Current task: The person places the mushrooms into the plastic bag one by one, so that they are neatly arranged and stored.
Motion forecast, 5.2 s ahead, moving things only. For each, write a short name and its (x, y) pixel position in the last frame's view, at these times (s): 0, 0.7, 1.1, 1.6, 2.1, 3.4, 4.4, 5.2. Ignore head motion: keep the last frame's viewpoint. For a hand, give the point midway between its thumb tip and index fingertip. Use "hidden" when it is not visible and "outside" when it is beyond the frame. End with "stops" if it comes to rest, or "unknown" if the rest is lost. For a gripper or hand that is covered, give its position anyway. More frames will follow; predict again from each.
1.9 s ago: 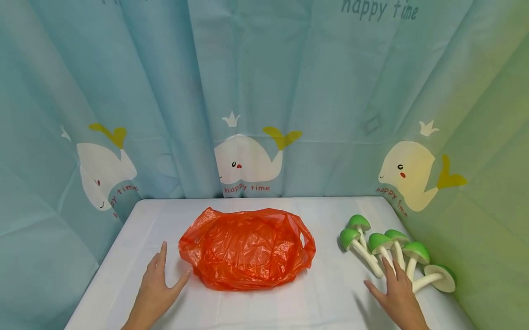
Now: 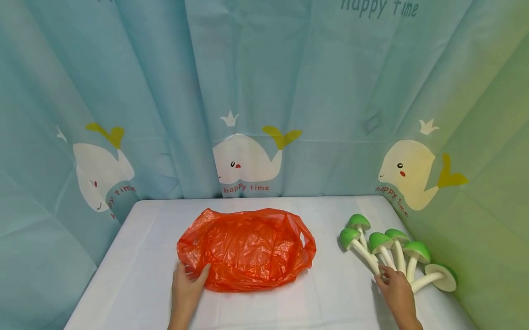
green-capped toy mushroom: (358, 247) (356, 249) (356, 249) (355, 248) (355, 250) (343, 253) (352, 245) (347, 242)
right hand: (380, 274) (378, 277) (375, 275) (364, 270) (358, 269) (346, 278) (349, 268) (344, 265)

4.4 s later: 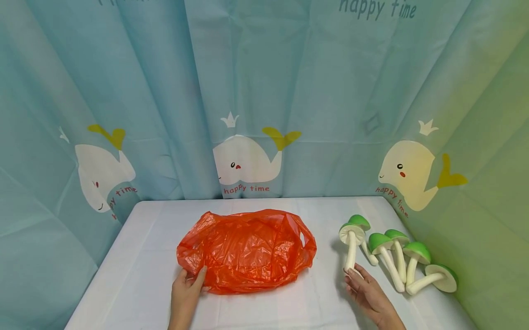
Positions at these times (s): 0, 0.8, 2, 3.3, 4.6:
green-capped toy mushroom: (352, 245) (347, 242) (330, 239) (296, 243) (275, 243)
right hand: (349, 268) (344, 265) (327, 269) (297, 271) (277, 269)

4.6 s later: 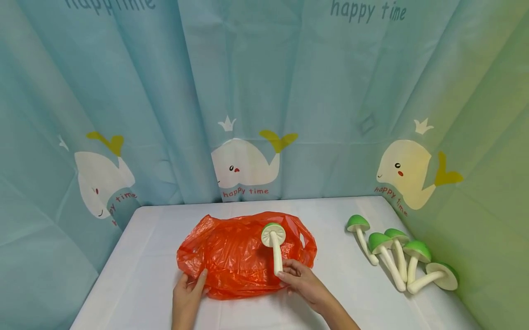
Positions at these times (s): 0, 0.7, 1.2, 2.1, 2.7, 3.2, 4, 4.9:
green-capped toy mushroom: (275, 245) (258, 245) (249, 244) (238, 244) (227, 244) (223, 245) (218, 245) (217, 247)
right hand: (277, 271) (261, 269) (252, 266) (241, 262) (230, 262) (226, 263) (217, 264) (214, 271)

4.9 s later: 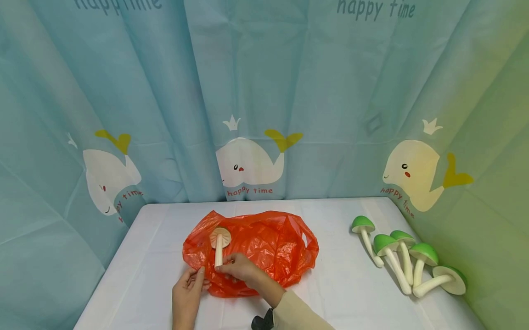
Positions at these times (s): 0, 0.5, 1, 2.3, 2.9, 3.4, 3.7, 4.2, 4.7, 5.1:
right hand: (217, 269) (216, 274) (216, 276) (244, 250) (257, 250) (270, 247) (276, 244) (287, 243) (298, 242) (302, 242)

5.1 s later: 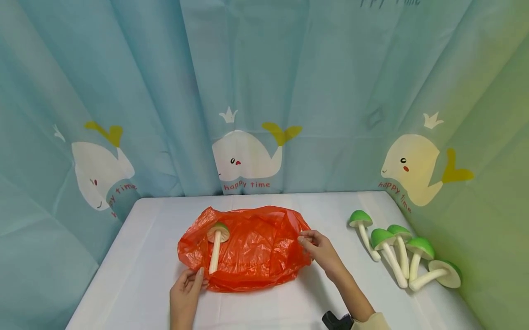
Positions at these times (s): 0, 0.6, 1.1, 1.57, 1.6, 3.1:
right hand: (300, 238) (312, 239) (332, 244) (357, 250) (357, 250) (399, 276)

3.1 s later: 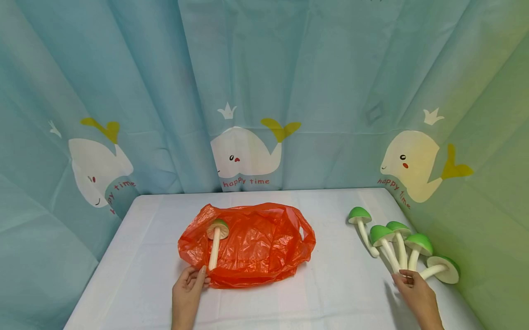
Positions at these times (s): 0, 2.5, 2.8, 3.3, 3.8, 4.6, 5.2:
wide green-capped toy mushroom: (438, 270) hidden hidden hidden hidden (425, 263) (417, 260)

